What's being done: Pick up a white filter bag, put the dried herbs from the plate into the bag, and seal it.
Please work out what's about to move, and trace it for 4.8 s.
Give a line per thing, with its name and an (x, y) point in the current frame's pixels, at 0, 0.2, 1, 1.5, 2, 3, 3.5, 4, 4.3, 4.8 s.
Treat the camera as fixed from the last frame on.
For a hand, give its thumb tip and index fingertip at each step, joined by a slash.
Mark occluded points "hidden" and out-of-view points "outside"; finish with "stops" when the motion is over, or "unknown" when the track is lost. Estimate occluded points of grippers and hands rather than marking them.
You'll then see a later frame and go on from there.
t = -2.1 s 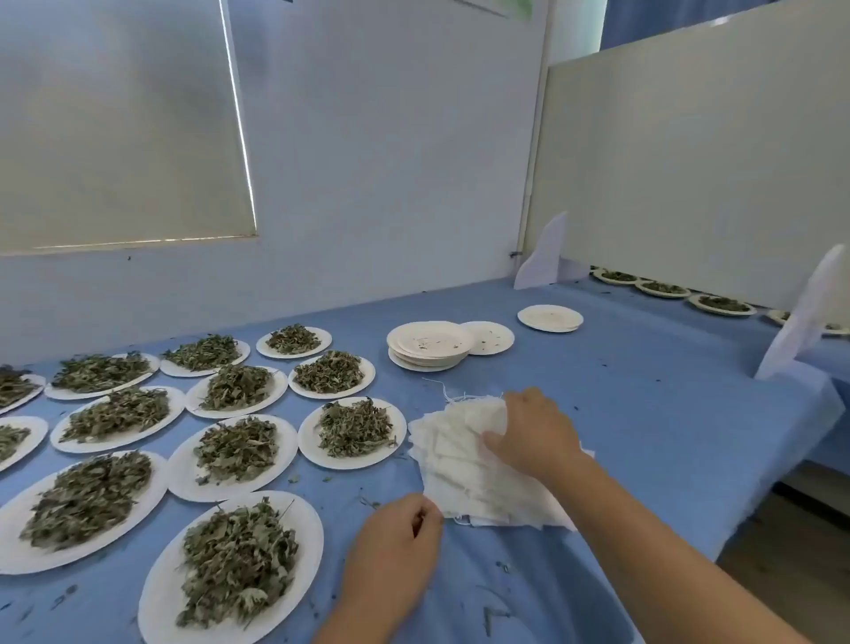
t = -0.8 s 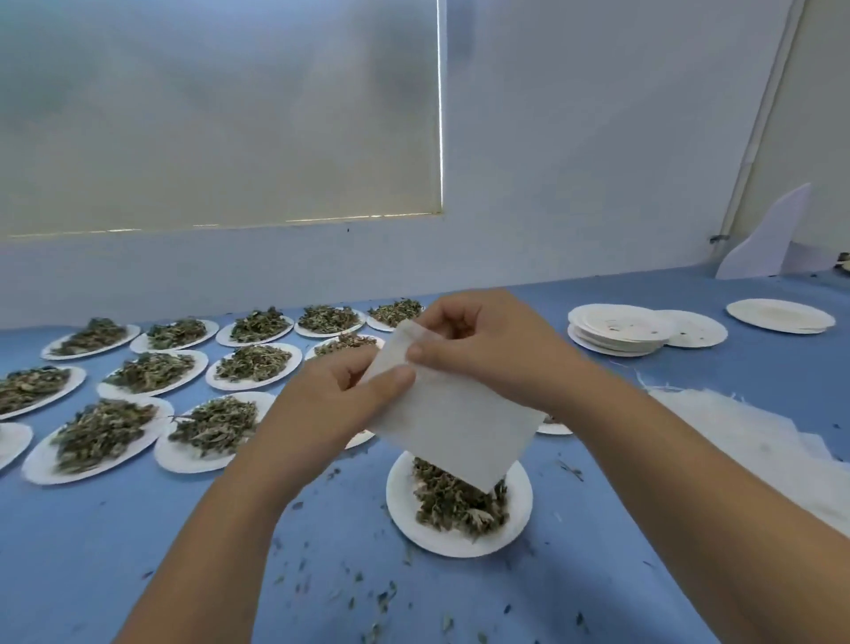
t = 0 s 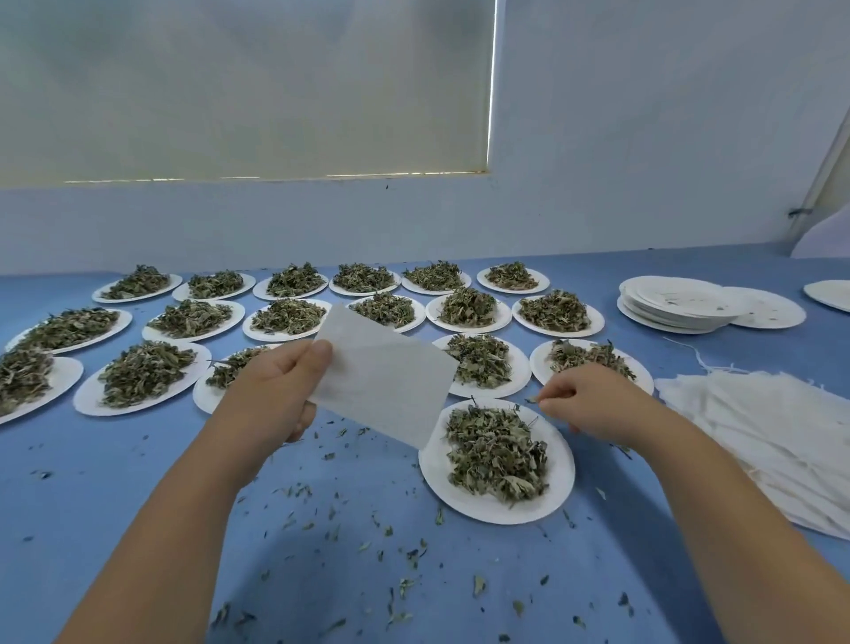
white filter bag: (381, 377) (374, 404) (392, 375) (417, 395) (421, 391) (420, 413) (431, 429) (425, 423) (433, 424) (439, 439)
white paper plate: (497, 461) (491, 464) (485, 521) stops
bunch of dried green herbs: (495, 453) (495, 453) (495, 453) (495, 453) (495, 453) (495, 453) (480, 506) (480, 439) (460, 424) (465, 429)
left hand: (328, 331)/(348, 361) (323, 335)/(344, 372) (391, 381)/(370, 402) (431, 403)/(399, 405) (404, 384)/(393, 400) (394, 390)/(403, 397) (409, 404)/(403, 420) (404, 403)/(402, 426) (429, 413)/(432, 424) (435, 422)/(444, 431)
right hand: (540, 403)/(539, 417) (531, 421)/(525, 420) (383, 379)/(380, 345) (437, 396)/(439, 389) (431, 398)/(439, 388) (473, 414)/(482, 419) (458, 473)/(449, 450) (464, 428)/(460, 432) (437, 427)/(443, 401) (434, 437)/(428, 424)

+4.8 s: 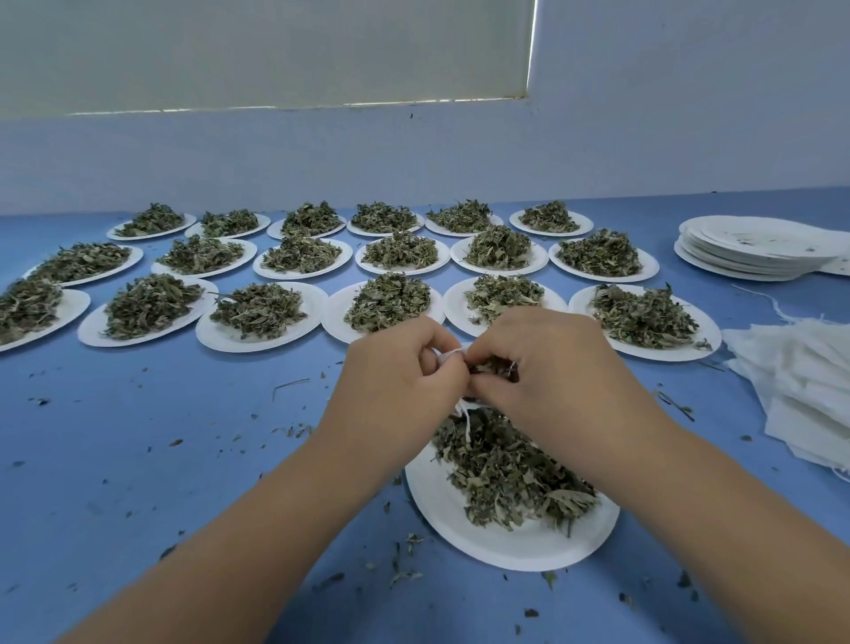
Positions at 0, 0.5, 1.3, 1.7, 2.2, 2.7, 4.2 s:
white filter bag: (460, 380) (452, 379) (446, 360) (446, 363) (457, 366) (422, 352) (480, 382)
bunch of dried green herbs: (491, 370) (468, 380) (451, 367) (504, 468) (504, 468) (504, 468) (501, 394)
left hand: (455, 360)/(466, 370) (447, 355)/(453, 365) (423, 334)/(426, 355) (437, 335)/(443, 354) (450, 342)/(457, 359) (408, 314)/(415, 328) (459, 367)/(469, 382)
right hand: (453, 376)/(447, 362) (460, 377)/(458, 379) (485, 339)/(463, 332) (478, 380)/(427, 389) (488, 378)/(431, 393) (563, 529)/(506, 467) (489, 404)/(496, 367)

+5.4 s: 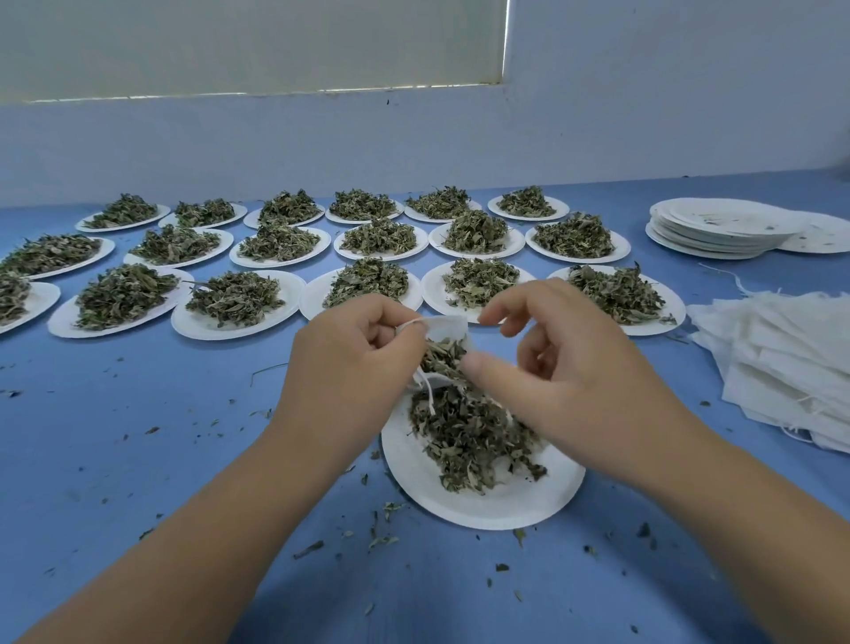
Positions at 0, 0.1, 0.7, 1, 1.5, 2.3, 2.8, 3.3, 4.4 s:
white filter bag: (440, 349) (437, 348) (455, 363) (448, 354) (440, 356) (418, 335) (426, 339) (432, 346) (459, 368)
bunch of dried green herbs: (445, 359) (445, 357) (461, 361) (444, 358) (461, 438) (461, 438) (456, 433) (454, 428) (481, 369)
left hand: (420, 324)/(427, 342) (415, 317)/(422, 337) (442, 343)/(453, 355) (426, 330)/(436, 345) (426, 329)/(442, 342) (391, 294)/(405, 305) (396, 307)/(411, 318) (399, 317)/(413, 326) (453, 357)/(462, 368)
right hand: (457, 364)/(471, 323) (426, 432)/(454, 333) (459, 370)/(471, 363) (450, 359)/(445, 354) (427, 414)/(418, 377) (470, 454)/(461, 408) (437, 481)/(428, 433) (449, 450)/(441, 447) (460, 385)/(474, 371)

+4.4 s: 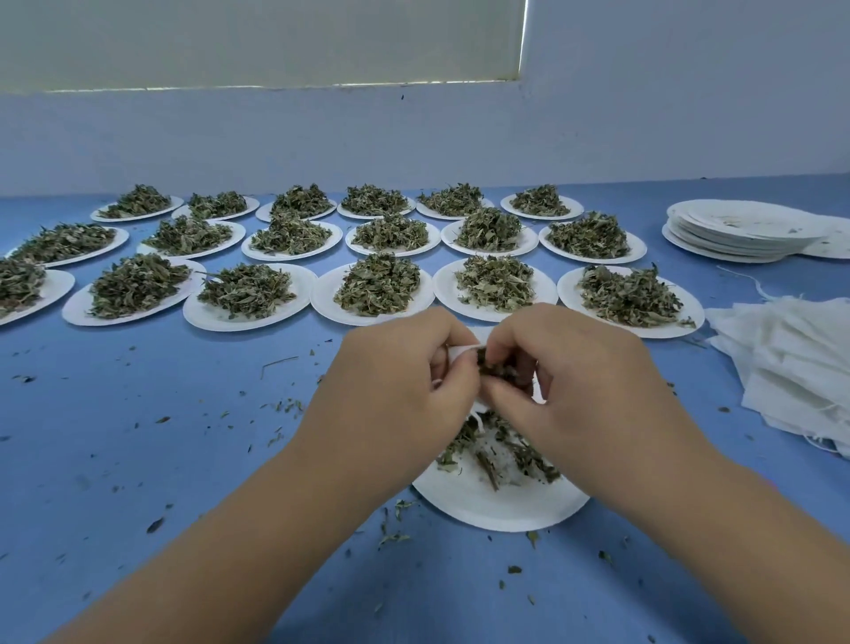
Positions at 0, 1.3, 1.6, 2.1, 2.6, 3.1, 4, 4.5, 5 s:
white filter bag: (474, 365) (459, 354) (464, 365) (459, 358) (470, 361) (466, 354) (446, 344) (440, 333) (435, 332)
bunch of dried green herbs: (497, 367) (469, 353) (478, 358) (460, 356) (475, 431) (465, 361) (483, 417) (490, 422) (491, 419)
left hand: (468, 353)/(477, 365) (435, 321)/(442, 343) (454, 342)/(469, 359) (440, 325)/(453, 343) (454, 336)/(473, 351) (450, 331)/(464, 345) (418, 305)/(434, 318) (406, 294)/(425, 305) (403, 295)/(421, 310)
right hand: (475, 382)/(489, 369) (487, 379)/(478, 351) (483, 380)/(474, 355) (487, 369)/(464, 350) (454, 413)/(427, 383) (486, 394)/(456, 373) (498, 464)/(475, 386) (486, 439)/(475, 418) (486, 434)/(488, 436)

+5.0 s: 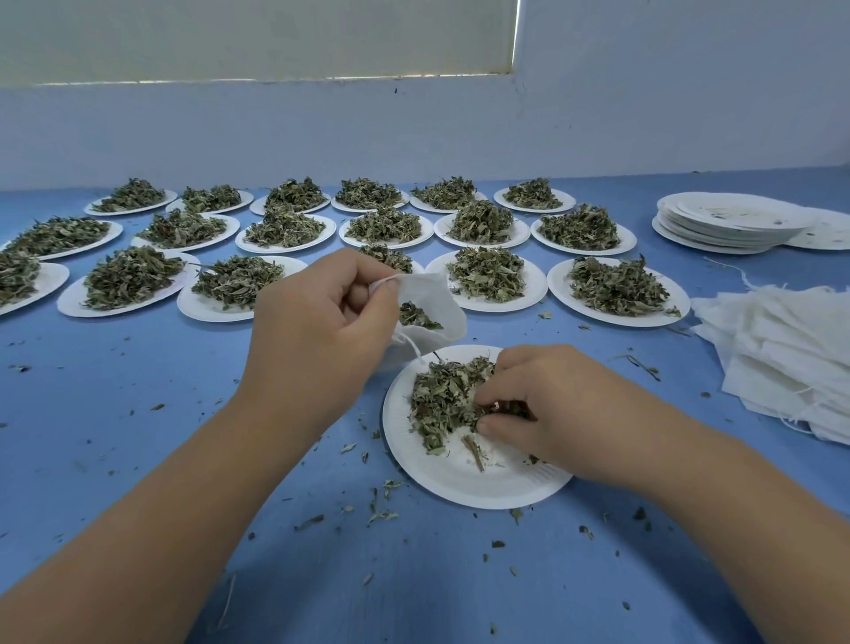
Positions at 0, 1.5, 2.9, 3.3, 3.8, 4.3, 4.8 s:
white filter bag: (422, 317) (453, 352) (419, 321) (425, 329) (439, 341) (454, 356) (460, 357)
bunch of dried green herbs: (478, 404) (454, 416) (447, 405) (461, 408) (491, 351) (475, 357) (478, 357)
left hand: (391, 282)/(408, 295) (439, 328)/(455, 339) (385, 285)/(401, 297) (386, 294)/(405, 307) (409, 312)/(420, 326) (442, 332)/(454, 343) (449, 332)/(465, 342)
right hand: (474, 418)/(476, 420) (469, 360)/(444, 367) (427, 423)/(401, 399) (449, 408)/(432, 402) (491, 347)/(484, 328) (465, 376)/(459, 357) (452, 365)/(451, 355)

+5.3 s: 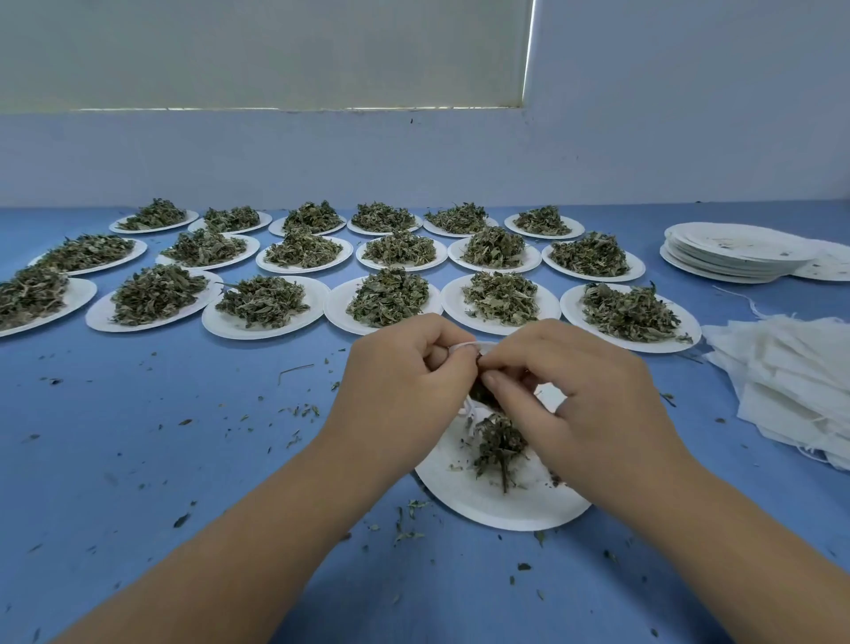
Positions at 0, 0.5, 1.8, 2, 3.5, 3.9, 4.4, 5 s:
white filter bag: (478, 381) (465, 356) (477, 365) (460, 355) (436, 334) (457, 343) (470, 354) (470, 362)
bunch of dried green herbs: (486, 389) (476, 360) (456, 349) (452, 347) (500, 443) (535, 398) (512, 344) (483, 348)
left hand: (469, 347)/(483, 362) (445, 319)/(452, 339) (471, 335)/(487, 347) (445, 311)/(458, 323) (406, 286)/(426, 292) (423, 300)/(438, 306) (444, 314)/(455, 321) (453, 330)/(475, 338)
right hand: (489, 375)/(474, 366) (489, 399)/(497, 309) (443, 412)/(460, 410) (472, 398)/(456, 358) (482, 441)/(455, 436) (506, 398)/(496, 390) (485, 349)/(473, 328) (468, 359)/(469, 332)

